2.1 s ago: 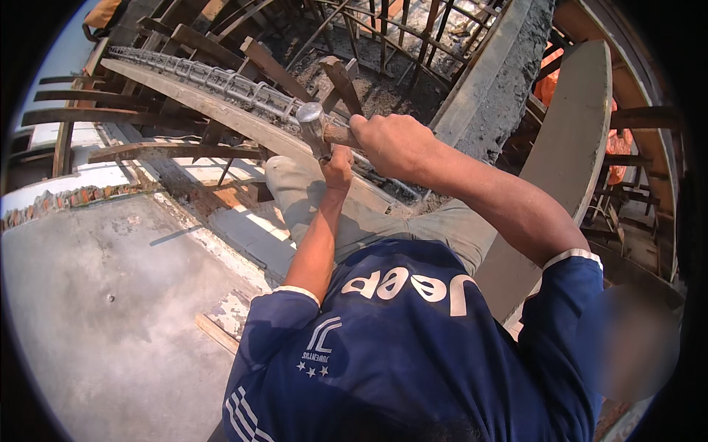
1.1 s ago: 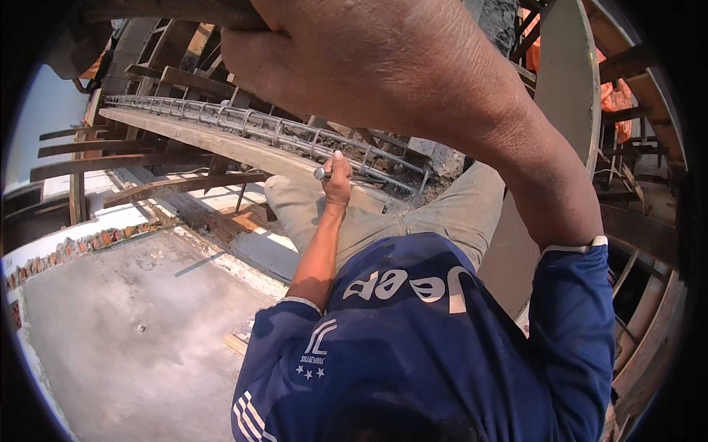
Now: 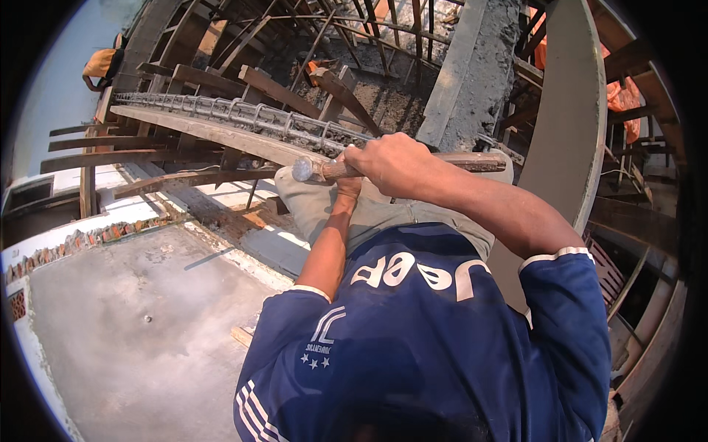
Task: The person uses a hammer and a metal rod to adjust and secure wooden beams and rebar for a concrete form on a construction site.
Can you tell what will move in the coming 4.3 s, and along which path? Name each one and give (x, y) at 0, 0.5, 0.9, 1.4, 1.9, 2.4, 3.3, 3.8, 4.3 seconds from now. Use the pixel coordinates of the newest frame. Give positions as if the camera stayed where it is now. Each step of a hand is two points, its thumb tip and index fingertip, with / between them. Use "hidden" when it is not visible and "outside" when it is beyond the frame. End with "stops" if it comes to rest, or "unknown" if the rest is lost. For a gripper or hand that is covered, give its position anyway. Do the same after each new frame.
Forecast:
wooden-handled hammer: (371, 167) (355, 163) (469, 151) (469, 165) stops
ribbed metal rod: (341, 166) (345, 170) (348, 173) (419, 197) (360, 179) (365, 186) (318, 165) (317, 167) (309, 158)
left hand: (352, 155)/(356, 163) (356, 156)/(356, 158) (333, 162)/(344, 167) (444, 192)/(423, 203) (367, 173)/(361, 191) (376, 177)/(364, 198) (304, 148)/(307, 173) (298, 157)/(310, 174) (298, 141)/(304, 161)
right hand: (372, 169)/(360, 157) (339, 164)/(337, 152) (454, 145)/(458, 141) (459, 156)/(460, 153) stops

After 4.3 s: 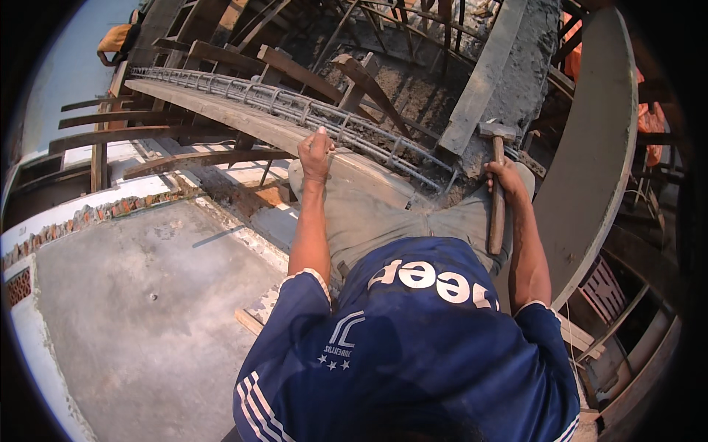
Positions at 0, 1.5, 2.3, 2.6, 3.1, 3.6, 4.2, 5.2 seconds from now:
ribbed metal rod: (330, 149) (358, 164) (352, 162) (342, 165) (354, 175) (331, 173) (298, 197) (344, 138)
left hand: (320, 131)/(324, 152) (353, 149)/(349, 167) (343, 150)/(343, 164) (318, 155)/(327, 169) (354, 168)/(354, 183) (311, 172)/(313, 191) (192, 243)/(227, 267) (327, 118)/(332, 140)

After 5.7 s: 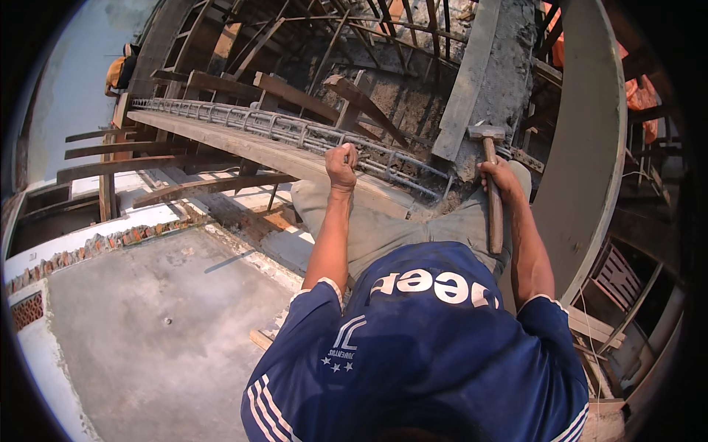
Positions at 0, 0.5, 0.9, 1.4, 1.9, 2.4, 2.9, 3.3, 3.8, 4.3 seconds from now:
left hand: (344, 145)/(346, 164) (343, 149)/(343, 166) (356, 148)/(359, 168) (330, 147)/(337, 164) (321, 148)/(329, 163) (324, 148)/(333, 165) (334, 151)/(343, 170) (332, 153)/(340, 170) (343, 150)/(349, 168) (320, 147)/(328, 168)

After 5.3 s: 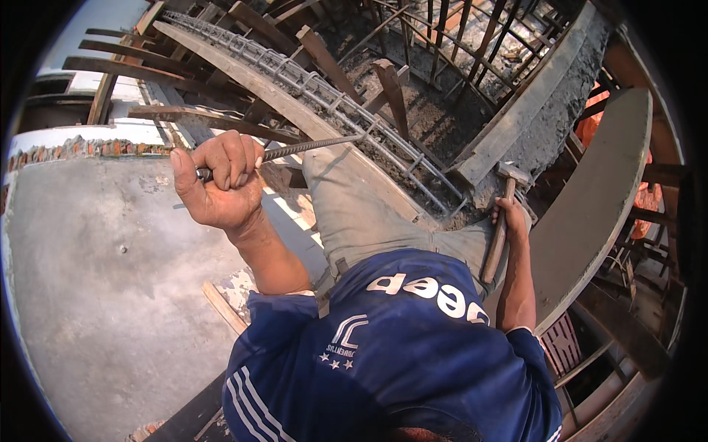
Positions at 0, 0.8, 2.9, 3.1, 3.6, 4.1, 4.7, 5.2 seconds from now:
ribbed metal rod: (282, 151) (343, 137) (337, 139) (344, 142) (337, 155) (332, 170) (394, 160) (412, 156)
left hand: (169, 156)/(220, 186) (328, 113)/(329, 131) (305, 125)/(313, 139) (314, 130)/(322, 145) (286, 133)/(296, 166) (229, 159)/(268, 201) (305, 153)/(327, 206) (394, 131)/(381, 156)

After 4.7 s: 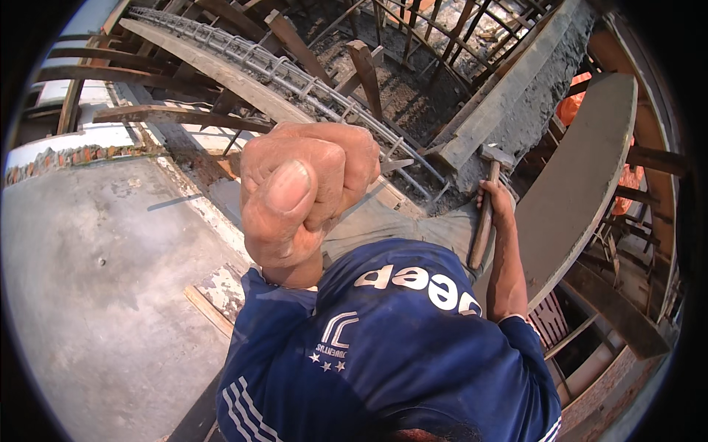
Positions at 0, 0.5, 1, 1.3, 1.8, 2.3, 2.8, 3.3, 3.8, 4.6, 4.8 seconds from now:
wooden-handled hammer: (489, 198) (488, 197) (489, 196) (515, 191) (509, 146) (503, 196) (498, 219) (482, 244) (480, 247) (480, 241) (480, 239)
ribbed metal rod: (386, 167) (395, 147) (406, 161) (408, 126) (417, 131) (414, 132) (389, 152) (408, 168) (412, 186) (393, 169) (388, 156)
left hand: (275, 170)/(307, 223) (374, 120)/(360, 148) (412, 148)/(402, 167) (426, 124)/(409, 138) (434, 131)/(424, 142) (431, 128)/(412, 143) (410, 150)/(398, 160) (419, 156)/(405, 177) (427, 165)/(413, 186) (398, 156)/(388, 182) (391, 135)/(386, 170)
right hand: (483, 182)/(483, 184) (480, 180)/(481, 183) (482, 181)/(484, 183) (504, 185)/(508, 178) (504, 155)/(516, 138) unknown

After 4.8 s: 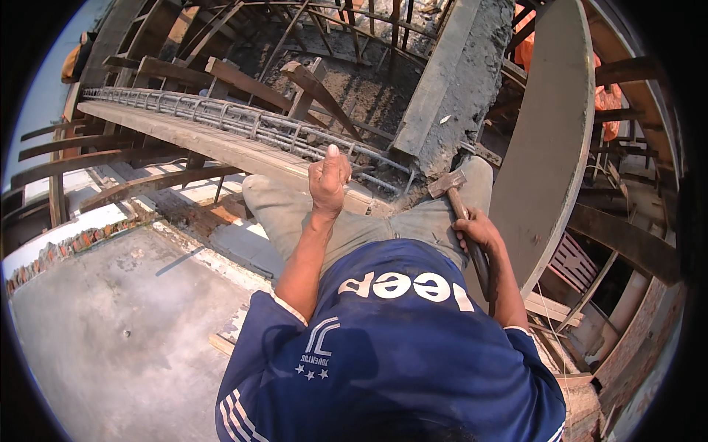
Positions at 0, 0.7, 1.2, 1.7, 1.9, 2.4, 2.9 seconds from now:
wooden-handled hammer: (464, 218) (464, 217) (480, 188) (530, 173) (547, 175) (634, 257) (645, 262)
ribbed metal rod: (336, 169) (324, 166) (321, 165) (331, 160) (332, 153) (341, 159) (324, 163)
left hand: (331, 149)/(339, 183) (314, 145)/(338, 161) (327, 150)/(333, 154) (339, 147)/(341, 152) (343, 139)/(344, 149) (352, 146)/(351, 155) (333, 153)/(338, 158)
right hand: (456, 225)/(458, 223) (457, 224)/(459, 223) (467, 207)/(473, 198) (501, 200)/(506, 178) (521, 204)/(526, 176) (638, 247)/(654, 201) unknown

